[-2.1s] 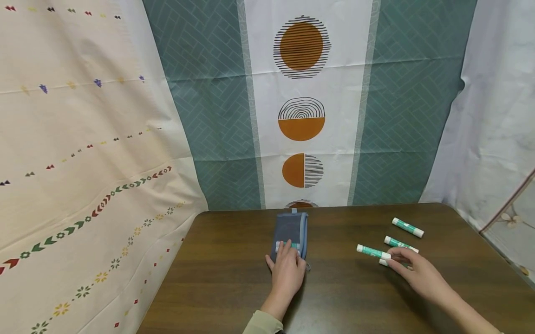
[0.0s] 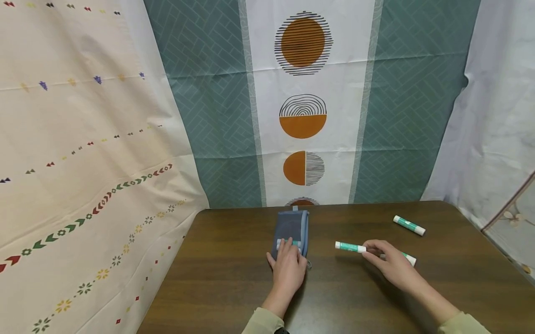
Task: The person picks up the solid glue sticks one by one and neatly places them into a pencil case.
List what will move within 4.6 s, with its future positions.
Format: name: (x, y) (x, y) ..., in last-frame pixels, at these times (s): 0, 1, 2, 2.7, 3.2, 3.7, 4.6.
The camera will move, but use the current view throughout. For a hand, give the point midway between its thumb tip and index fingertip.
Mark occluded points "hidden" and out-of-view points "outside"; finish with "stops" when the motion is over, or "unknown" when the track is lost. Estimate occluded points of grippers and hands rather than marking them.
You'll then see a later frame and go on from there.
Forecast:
green and white glue stick: (350, 248) (339, 247) (320, 236) (311, 234) (305, 235) (298, 237) (292, 237)
right hand: (361, 251) (349, 250) (328, 238) (319, 236) (312, 237) (306, 237) (302, 239)

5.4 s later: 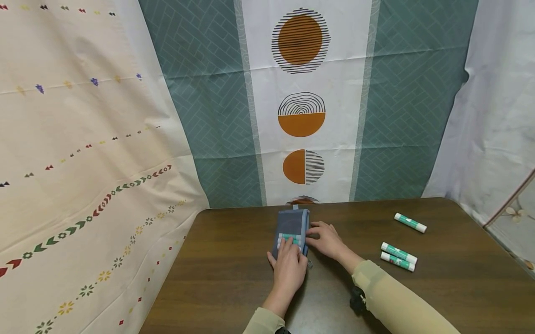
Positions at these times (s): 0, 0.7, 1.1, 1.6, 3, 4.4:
right hand: (303, 237) (312, 235) (323, 234) (343, 239) (401, 258) (408, 271)

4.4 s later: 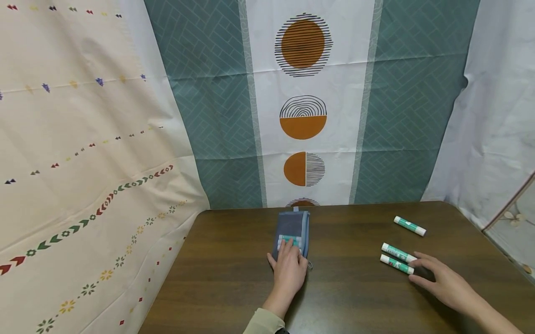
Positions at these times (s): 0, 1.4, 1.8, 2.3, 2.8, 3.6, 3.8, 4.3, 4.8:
green and white glue stick: (397, 264) (397, 265) (396, 264) (396, 264) (395, 264) (395, 261) (394, 259) (383, 250) (365, 243)
right hand: (407, 273) (407, 274) (406, 273) (405, 270) (405, 269) (405, 267) (404, 266) (393, 257) (374, 250)

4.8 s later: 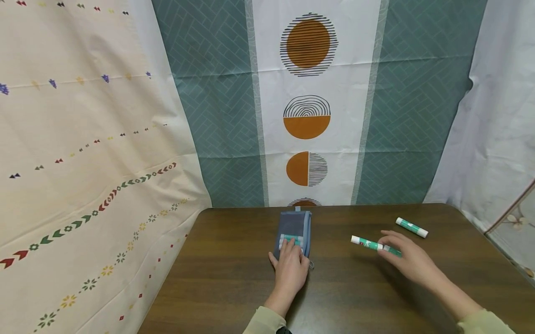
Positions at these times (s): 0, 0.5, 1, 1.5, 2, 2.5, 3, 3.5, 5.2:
green and white glue stick: (367, 243) (348, 237) (336, 236) (326, 235) (321, 233) (314, 232) (308, 232) (302, 233) (293, 232)
right hand: (376, 251) (356, 244) (344, 242) (334, 239) (328, 237) (322, 236) (315, 234) (309, 234) (305, 235)

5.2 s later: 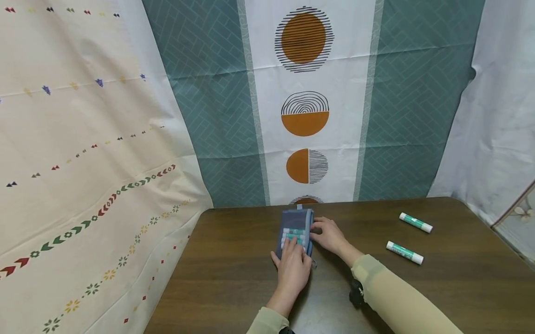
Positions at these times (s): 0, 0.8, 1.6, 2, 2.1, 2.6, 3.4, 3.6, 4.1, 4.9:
right hand: (307, 234) (307, 234) (317, 233) (328, 229) (332, 228) (348, 230) (383, 237) (391, 238) (404, 247) (411, 255)

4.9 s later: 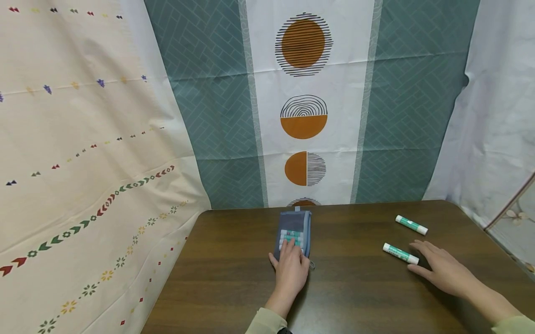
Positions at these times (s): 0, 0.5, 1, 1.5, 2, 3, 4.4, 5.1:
green and white glue stick: (400, 253) (400, 253) (400, 253) (400, 253) (402, 253) (400, 251) (382, 247) (366, 245)
right hand: (407, 257) (408, 258) (410, 260) (413, 263) (413, 264) (410, 257) (392, 253) (375, 250)

